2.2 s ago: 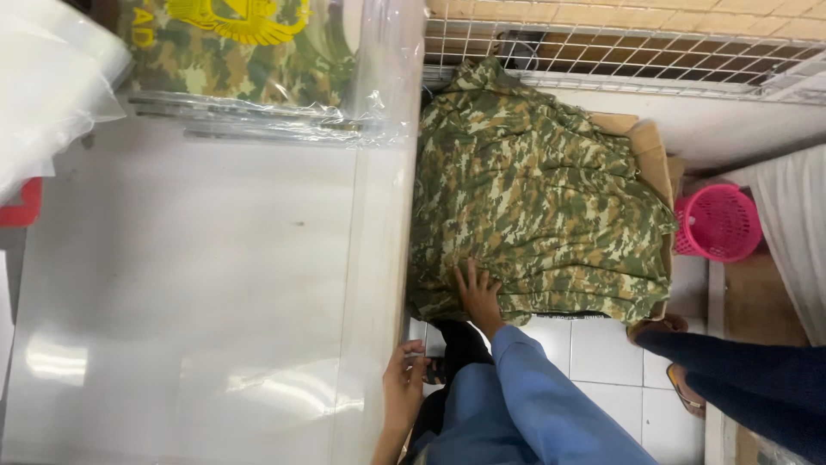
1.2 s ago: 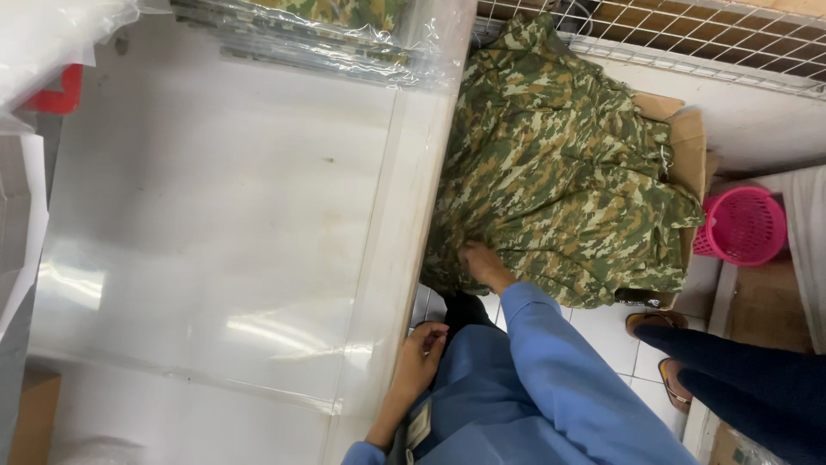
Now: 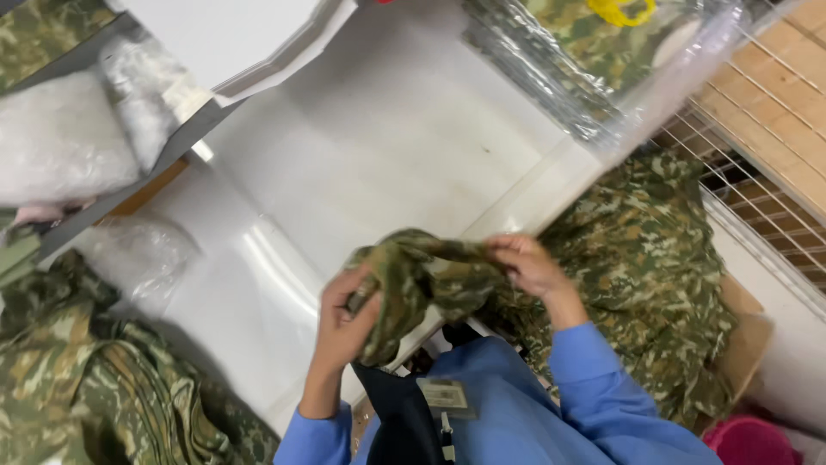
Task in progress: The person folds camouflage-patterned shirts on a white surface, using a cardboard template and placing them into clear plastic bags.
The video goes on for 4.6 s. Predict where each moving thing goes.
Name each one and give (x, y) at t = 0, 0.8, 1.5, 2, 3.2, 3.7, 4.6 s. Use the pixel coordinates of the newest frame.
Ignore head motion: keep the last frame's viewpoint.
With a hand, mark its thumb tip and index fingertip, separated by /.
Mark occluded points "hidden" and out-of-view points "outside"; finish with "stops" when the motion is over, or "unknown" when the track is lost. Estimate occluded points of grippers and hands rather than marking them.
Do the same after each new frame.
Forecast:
camouflage T-shirt: (419, 278) (320, 249) (335, 255) (331, 263) (287, 195) (364, 233) (347, 206)
left hand: (395, 302)/(382, 275) (297, 344)/(293, 350) (227, 370)/(234, 364) (241, 361)/(249, 357) (115, 379)/(69, 403) (291, 407)/(261, 413) (238, 195)/(215, 184)
right hand: (492, 259)/(479, 248) (440, 181)/(445, 175) (434, 167)/(450, 159) (420, 230)/(439, 236) (555, 28)/(548, 52) (526, 180)/(541, 181) (394, 79)/(401, 53)

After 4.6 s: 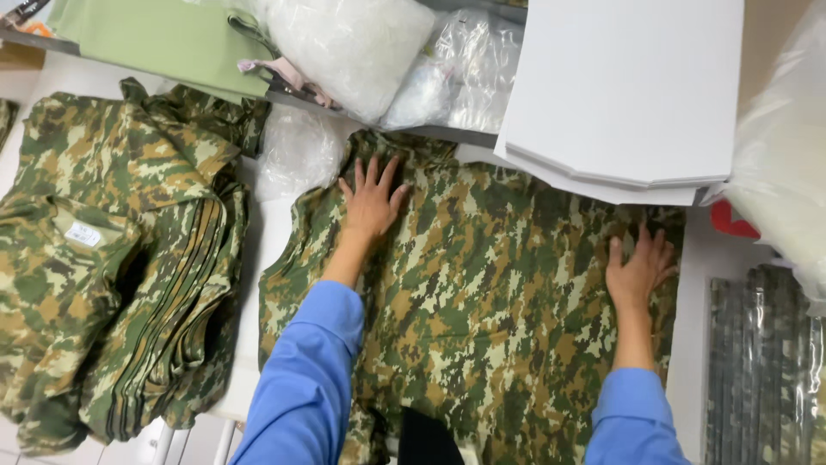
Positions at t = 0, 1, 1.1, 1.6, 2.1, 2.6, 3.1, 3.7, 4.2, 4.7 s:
white cardboard template sheet: (626, 84) (626, 84) (626, 84) (626, 84) (626, 84) (626, 84) (618, 58) (528, 141) (415, 298) (373, 295)
left hand: (405, 192)/(398, 165) (305, 282)/(285, 258) (299, 258)/(282, 241) (304, 206)/(294, 188) (427, 456)/(456, 430) (435, 429)/(447, 385) (390, 396)/(385, 355) (425, 382)/(417, 298) (320, 317)/(317, 303) (288, 318)/(292, 318)
right hand: (619, 245)/(647, 230) (358, 206)/(358, 204) (357, 205)/(357, 201) outside (578, 384)/(616, 373) (575, 179)/(587, 141) (596, 189)/(601, 137) (448, 240)/(463, 245) (511, 332)/(530, 312) (473, 317)/(490, 303)

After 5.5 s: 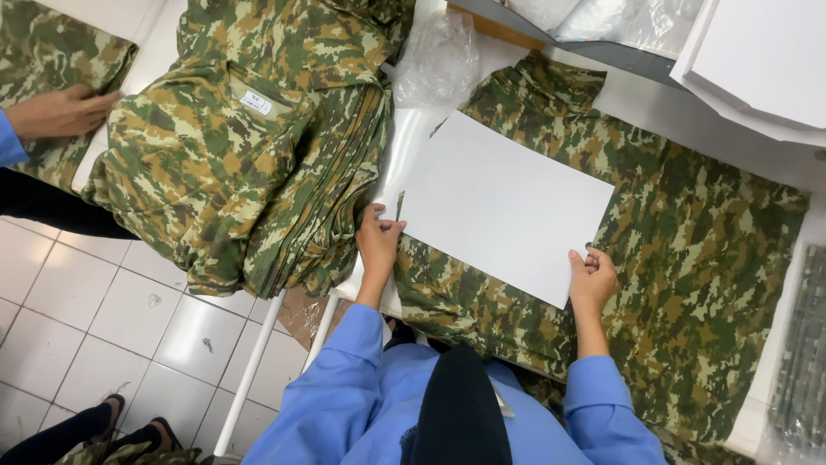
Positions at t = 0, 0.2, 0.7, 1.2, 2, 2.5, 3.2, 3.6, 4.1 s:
camouflage T-shirt: (619, 265) (619, 265) (629, 261) (628, 242) (634, 227) (620, 238) (584, 258) stops
white cardboard template sheet: (503, 209) (501, 209) (425, 168) stops
left hand: (403, 232)/(386, 218) (402, 231)/(385, 217) (448, 232)/(439, 231) (430, 211)/(426, 212) (486, 207)/(473, 175) (535, 100)/(523, 86) (447, 223)/(447, 220) (438, 221)/(429, 224) (443, 203)/(446, 207)
right hand: (572, 261)/(588, 258) (570, 263)/(592, 260) (492, 308)/(497, 309) (705, 407)/(715, 393) (739, 316)/(747, 319) (800, 231)/(802, 227) (779, 310)/(775, 290) (452, 233)/(457, 223) (454, 243)/(450, 221)

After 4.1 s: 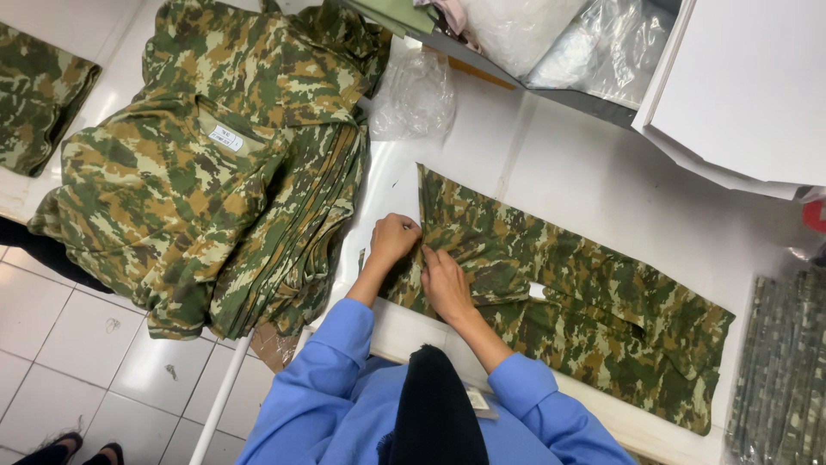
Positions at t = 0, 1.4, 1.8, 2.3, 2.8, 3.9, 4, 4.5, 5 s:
camouflage T-shirt: (555, 297) (532, 282) (524, 273) (520, 279) (537, 284) (531, 299) (546, 300) stops
small clear plastic clip: hidden (433, 178) (408, 228) (400, 229) (407, 225) (417, 237) stops
left hand: (418, 236)/(421, 240) (421, 235)/(418, 233) (413, 246)/(404, 230) (413, 245)/(399, 228) (412, 245)/(403, 228) (462, 209)/(455, 189) (512, 267)/(516, 249) (516, 283)/(525, 281) (529, 310)/(528, 305)
right hand: (429, 277)/(426, 254) (443, 187)/(443, 177) (424, 230)/(419, 233) (414, 227)/(412, 231) (443, 232)/(413, 230) (690, 371)/(705, 372) (677, 366)/(699, 381) (740, 359)/(753, 368) (695, 383)/(720, 370)

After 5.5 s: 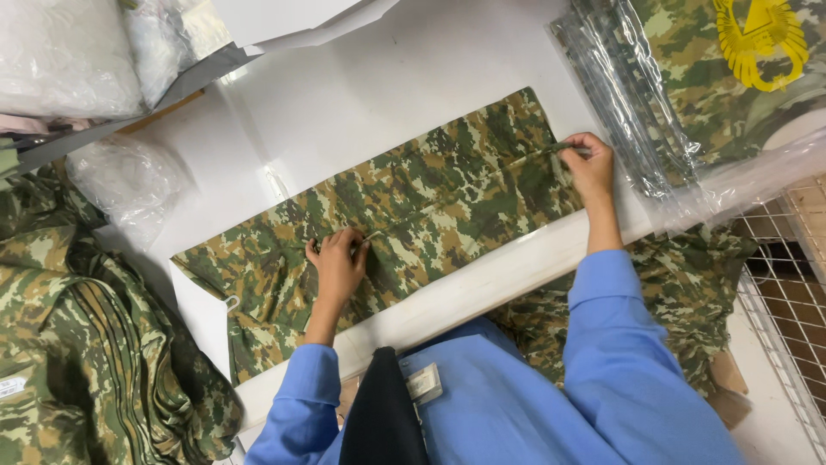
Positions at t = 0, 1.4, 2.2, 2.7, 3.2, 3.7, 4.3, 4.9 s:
camouflage T-shirt: (394, 232) (331, 268) (278, 231) (342, 277) (325, 280) (326, 275) (321, 276) (316, 285)
left hand: (368, 252)/(362, 252) (252, 312)/(253, 302) (236, 275)/(205, 274) (320, 353)/(315, 364) (238, 245)/(243, 247) (231, 238)/(236, 240) (241, 244)/(237, 238) (227, 255)/(233, 251)
right hand: (559, 157)/(561, 147) (250, 314)/(251, 269) (399, 218)/(405, 204) (407, 270)/(415, 272) (354, 187)/(357, 186) (339, 178)/(352, 181) (338, 190)/(330, 179) (351, 183)/(347, 179)

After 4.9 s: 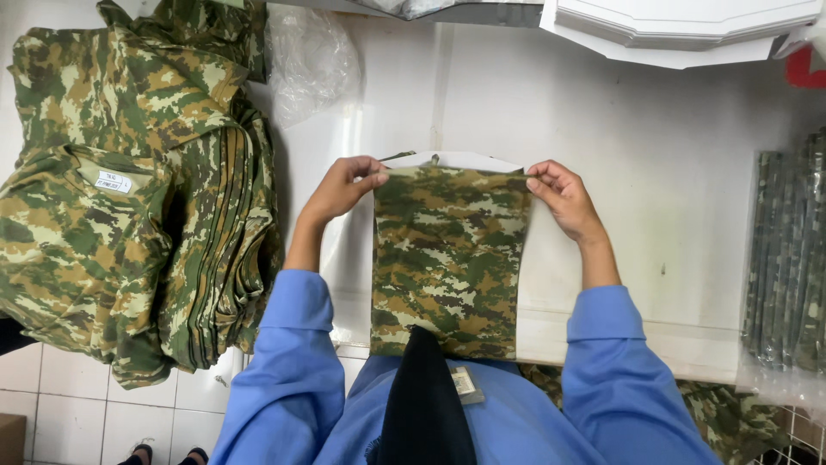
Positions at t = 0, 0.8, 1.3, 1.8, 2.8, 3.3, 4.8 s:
camouflage T-shirt: (448, 258) (444, 254) (449, 258) (448, 239) (464, 196) (464, 189) (462, 205)
white cardboard template sheet: (452, 160) (452, 160) (452, 160) (433, 135) (466, 302) (460, 297) (479, 306)
left hand: (388, 184)/(392, 182) (387, 166)/(379, 159) (432, 197)/(431, 164) (409, 179)/(389, 147) (435, 269)/(420, 231) (404, 294)/(401, 296) (423, 291)/(430, 282)
right hand: (532, 187)/(530, 181) (508, 161)/(519, 158) (472, 194)/(493, 162) (550, 253)/(567, 235) (489, 202)/(515, 165) (528, 303)/(524, 299) outside

